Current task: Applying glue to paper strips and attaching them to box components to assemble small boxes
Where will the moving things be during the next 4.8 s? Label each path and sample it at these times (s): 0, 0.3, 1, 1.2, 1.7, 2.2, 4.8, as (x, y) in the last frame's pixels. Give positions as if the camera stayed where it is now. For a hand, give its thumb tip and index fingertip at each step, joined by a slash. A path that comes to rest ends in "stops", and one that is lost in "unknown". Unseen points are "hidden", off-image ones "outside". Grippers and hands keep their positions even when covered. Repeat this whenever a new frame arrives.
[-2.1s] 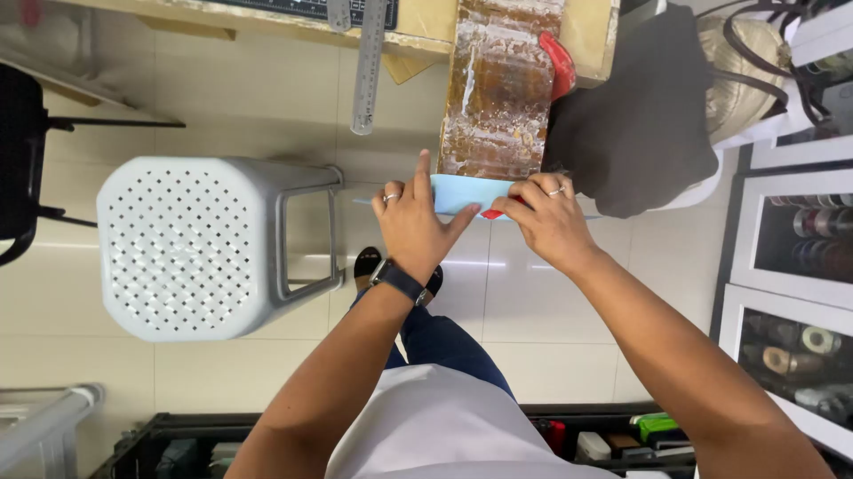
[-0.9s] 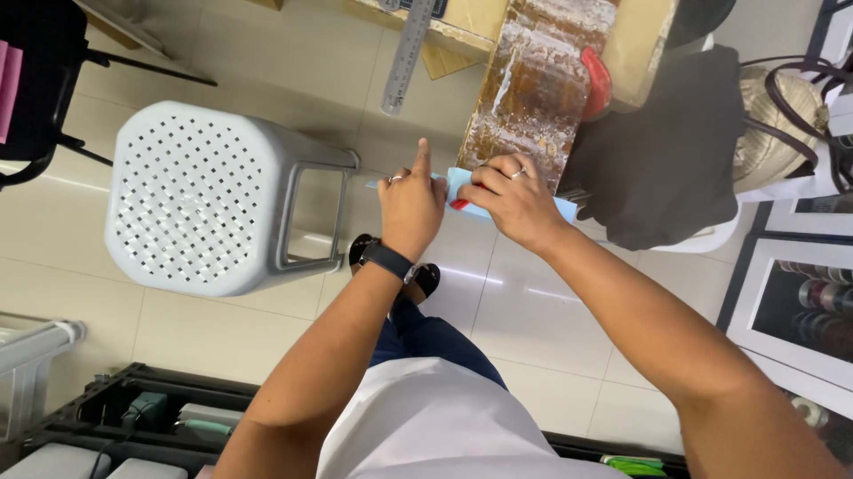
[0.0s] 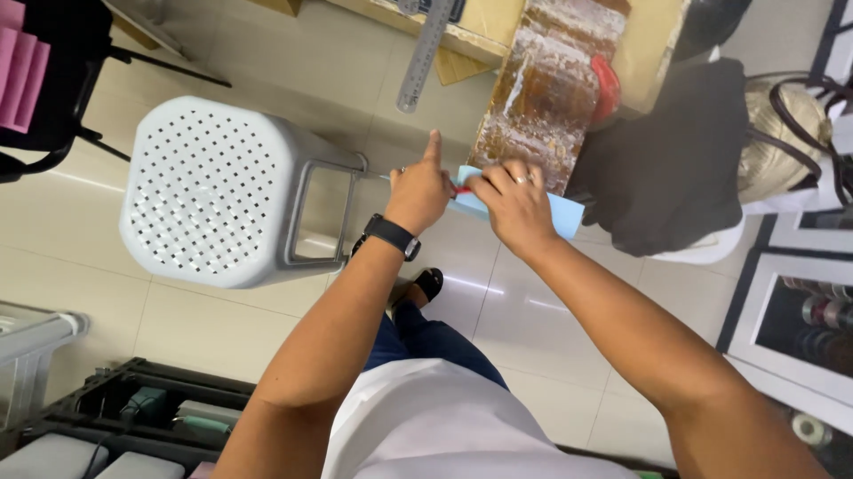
white box tray with light blue paper flaps: (507, 202) (505, 203) (509, 202) (519, 196) (515, 183) (497, 182) (163, 210)
red plastic squeegee: (465, 190) (491, 185) (542, 214) (499, 196) (478, 190) (582, 227) (418, 290)
left hand: (443, 180)/(430, 134) (463, 216)/(437, 128) (469, 213)/(441, 134) (461, 212)/(444, 134) (442, 212)/(447, 135) (451, 194)/(444, 130) (193, 265)/(178, 277)
right hand: (478, 191)/(471, 186) (497, 194)/(502, 186) (540, 230)/(563, 190) (497, 217)/(513, 186) (479, 214)/(500, 171) (576, 244)/(610, 215) (388, 272)/(372, 265)

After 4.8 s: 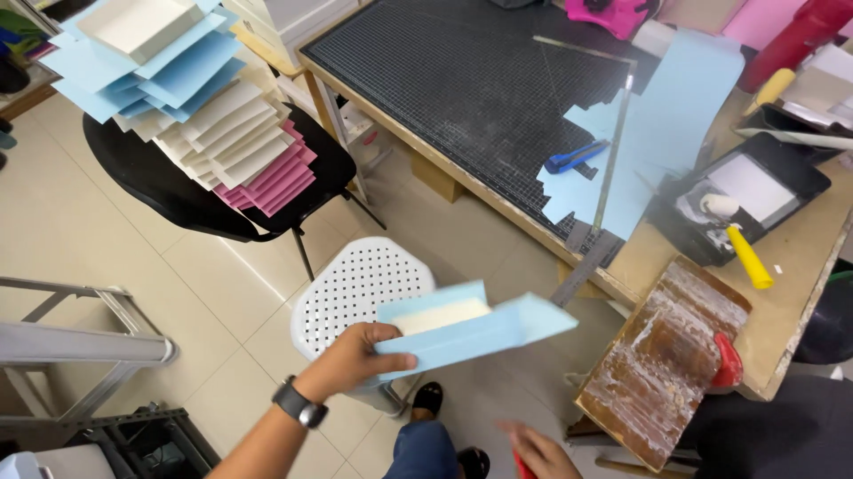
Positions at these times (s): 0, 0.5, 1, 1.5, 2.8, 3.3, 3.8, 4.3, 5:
white box tray with light blue paper flaps: (453, 329) (460, 193) (407, 81) (401, 25) (381, 71) stops
white box tray with light blue paper flaps: (139, 25) (139, 25) (139, 25) (139, 25) (315, 34) (491, 271) (531, 395) (626, 418) (640, 421)
red plastic squeegee: (522, 466) (495, 282) (455, 159) (437, 60) (515, 125) (533, 137) stops
left hand: (414, 363)/(397, 367) (446, 236)/(438, 245) (394, 112)/(384, 86) (197, 86)/(182, 66) (291, 68)/(310, 57) (461, 297)/(488, 303) (522, 408)/(532, 399) (590, 452)/(566, 421) (678, 432)/(630, 418)
right hand: (512, 434)/(495, 421) (475, 231)/(465, 231) (434, 115)/(435, 114) (422, 27)/(422, 40) (502, 105)/(521, 84) (575, 306)/(561, 287) (562, 437)/(556, 420) (661, 446)/(649, 434) (667, 349)/(656, 344)

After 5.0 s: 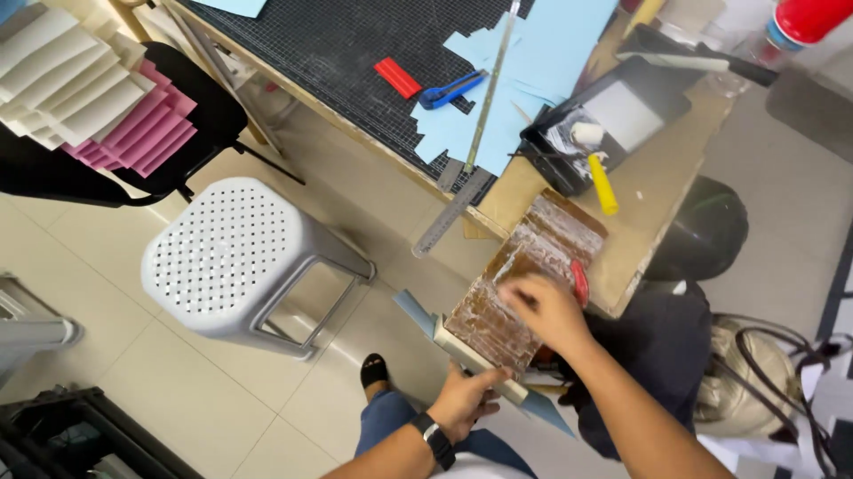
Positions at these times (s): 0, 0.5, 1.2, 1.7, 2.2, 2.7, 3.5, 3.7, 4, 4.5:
white box tray with light blue paper flaps: (480, 363) (481, 358) (482, 351) (501, 371) (499, 364) stops
red plastic squeegee: (397, 77) (390, 70) (510, 268) (537, 299) stops
small glue roller with yellow handle: (596, 168) (596, 168) (596, 168) (606, 165) (645, 115) (653, 123) (618, 131) (610, 110) stops
right hand: (500, 292)/(497, 288) (390, 89)/(395, 62) (525, 264)/(514, 253) (605, 188)/(631, 165) (664, 135)/(665, 121) (682, 132)/(675, 121) (643, 129)/(637, 120) (635, 120)/(631, 113) (643, 119)/(639, 109) (642, 122)/(638, 115)

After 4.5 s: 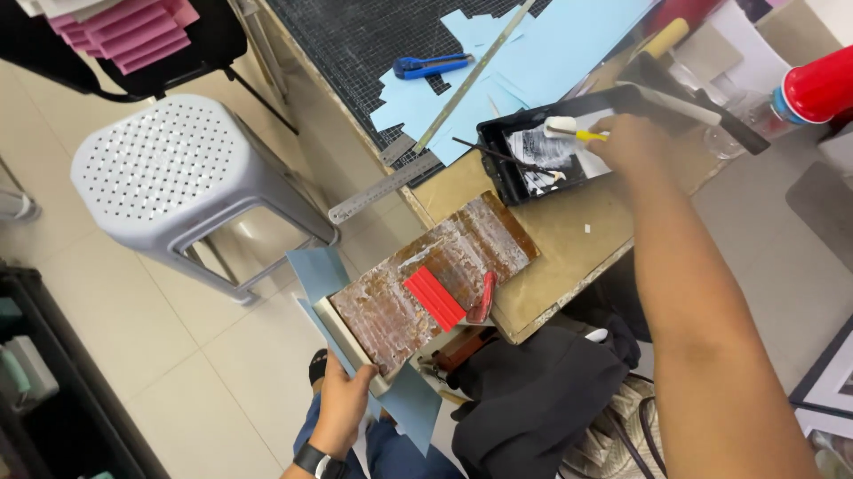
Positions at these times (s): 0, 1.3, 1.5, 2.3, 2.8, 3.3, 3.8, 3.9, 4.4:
white box tray with light blue paper flaps: (350, 347) (357, 353) (357, 356) (341, 360) stops
small glue roller with yellow handle: (578, 133) (576, 159) (575, 139) (403, 383) (393, 395) (412, 425) (419, 417) (403, 423) (363, 365)
left hand: (372, 367)/(356, 337) (365, 380)/(344, 340) (362, 382)/(344, 342) (332, 361)/(339, 358) (325, 358)/(336, 348) (322, 356)/(334, 347) (322, 358)/(333, 352) (321, 358)/(332, 349) (329, 352)/(337, 356)
right hand: (592, 148)/(593, 141) (575, 162)/(587, 155) (572, 156)/(585, 149) (405, 433)/(390, 409) (388, 458)/(376, 431) (401, 478)/(389, 455) (406, 475)/(394, 452) (397, 477)/(384, 455) (345, 419)/(336, 397)

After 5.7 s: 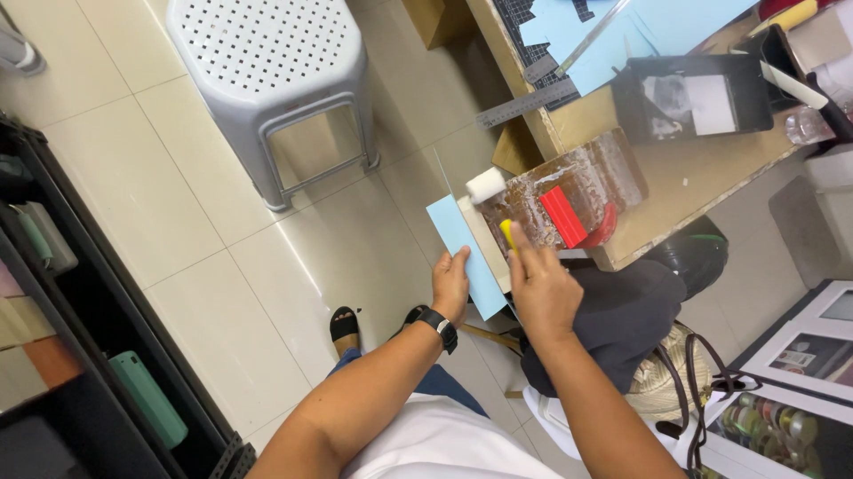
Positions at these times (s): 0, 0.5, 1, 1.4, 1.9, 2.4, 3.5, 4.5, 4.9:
small glue roller with yellow handle: (501, 218) (506, 216) (494, 244) (493, 244) (495, 248) (498, 259) (491, 245) (524, 290) (543, 307)
right hand: (510, 255)/(509, 229) (511, 252)/(512, 226) (510, 279)/(507, 255) (507, 276)/(504, 252) (506, 277)/(504, 251) (512, 290)/(512, 267) (501, 274)/(499, 253) (530, 325)/(534, 300) (546, 347)/(549, 322)

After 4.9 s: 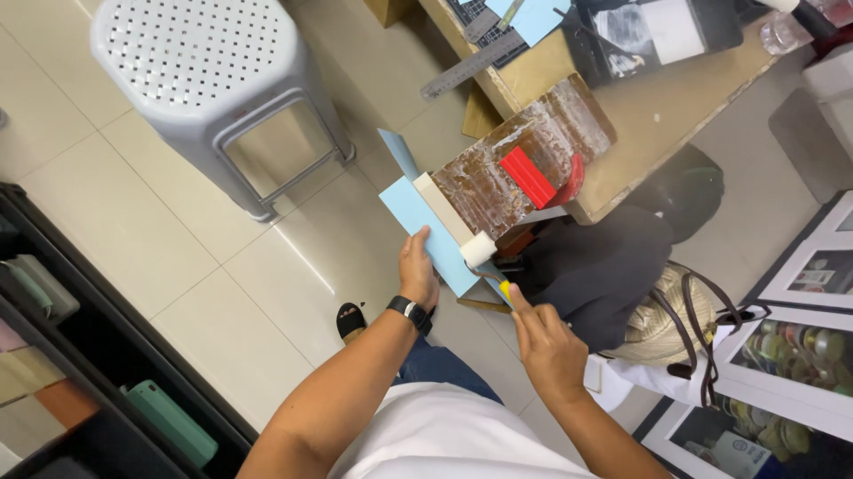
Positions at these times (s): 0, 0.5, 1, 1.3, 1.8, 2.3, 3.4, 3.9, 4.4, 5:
white box tray with light blue paper flaps: (439, 230) (437, 228) (450, 225) (452, 213) (459, 212) (466, 216) (465, 200) stops
red plastic squeegee: (528, 177) (528, 177) (528, 177) (518, 167) (408, 271) (420, 244) (486, 269) (493, 251) (469, 227) (455, 213)
small glue roller with yellow handle: (500, 281) (681, 111) (653, 47) (649, 32) (649, 32) (649, 32) hidden hidden hidden hidden
left hand: (425, 231)/(430, 227) (426, 231)/(430, 232) (458, 229)/(444, 224) (463, 248)/(441, 220) (450, 219)/(473, 199) (462, 208)/(467, 198) (432, 203)/(473, 197) (434, 196)/(476, 187) (434, 196)/(476, 187) (433, 203)/(475, 183)
right hand: (522, 318)/(518, 293) (663, 159)/(680, 137) (613, 85)/(643, 73) (514, 176)/(535, 152) (417, 237)/(415, 240) (445, 215)/(430, 214) (481, 253)/(495, 268) (477, 245)/(510, 238) (462, 238)/(489, 226) (449, 223)/(484, 215)

